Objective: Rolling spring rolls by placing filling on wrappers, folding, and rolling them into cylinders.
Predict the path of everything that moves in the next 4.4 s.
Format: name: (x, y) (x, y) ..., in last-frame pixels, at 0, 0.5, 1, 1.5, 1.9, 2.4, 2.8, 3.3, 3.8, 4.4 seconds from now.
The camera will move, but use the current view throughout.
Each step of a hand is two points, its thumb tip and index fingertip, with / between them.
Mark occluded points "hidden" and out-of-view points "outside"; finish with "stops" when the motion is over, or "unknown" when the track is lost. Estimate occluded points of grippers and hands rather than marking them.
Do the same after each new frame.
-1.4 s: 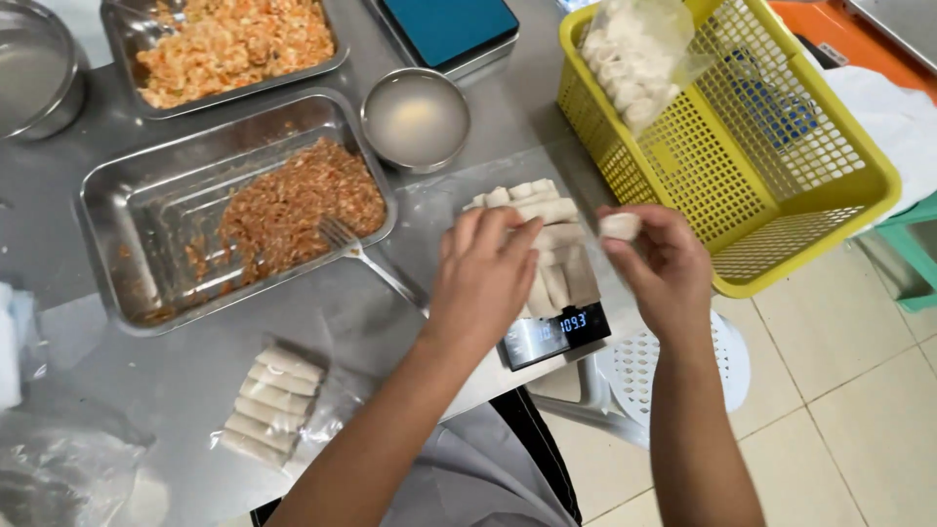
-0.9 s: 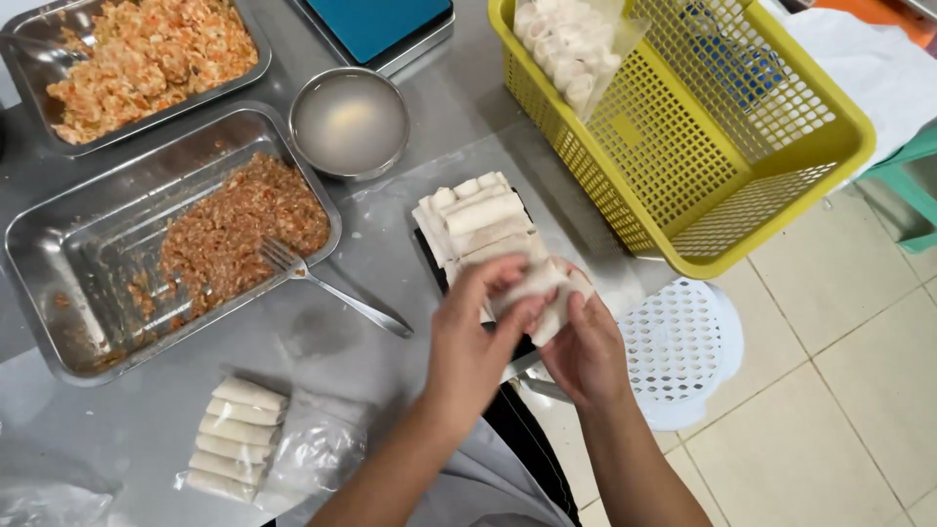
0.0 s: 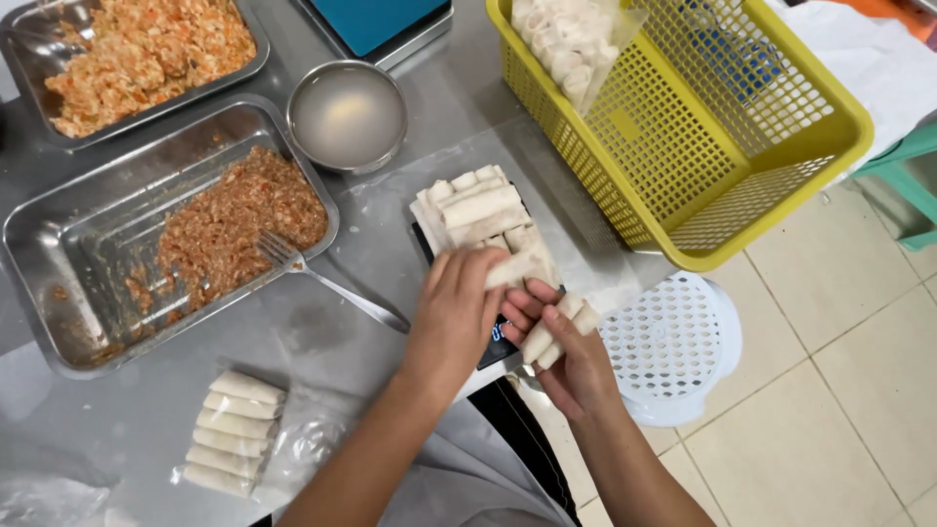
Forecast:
bunch of white spring rolls: (559, 331) (564, 325) (567, 316) (571, 328) (569, 327) (573, 340) (582, 336) (589, 335) (455, 444) (227, 494)
white spring roll: (511, 269) (545, 318) hidden hidden hidden hidden hidden hidden hidden hidden
white spring roll: hidden hidden (532, 297) (547, 313) (547, 311) (543, 337) hidden hidden hidden hidden
white spring roll: (488, 225) (488, 225) (488, 225) (503, 243) (503, 244) (525, 319) (550, 318) (562, 324) hidden hidden
white spring roll: (480, 206) (480, 206) (480, 206) (480, 206) (480, 206) (480, 206) (480, 206) (476, 195) (355, 466) outside
left hand: (498, 281)/(505, 255) (498, 269)/(498, 236) (533, 311)/(531, 274) (498, 255)/(500, 229) (502, 264)/(505, 230) (517, 340)/(520, 296) (541, 357)/(545, 304) (478, 210)/(480, 176) (360, 499)/(398, 371) outside/(128, 472)
right hand: (548, 305)/(532, 284) (551, 313)/(537, 284) (547, 294)/(545, 277) (567, 314)/(552, 282) (567, 309)/(555, 278) (559, 342)/(552, 301) (559, 345)/(553, 299) (590, 323)/(567, 294) (451, 455)/(446, 372) (306, 520)/(334, 427)

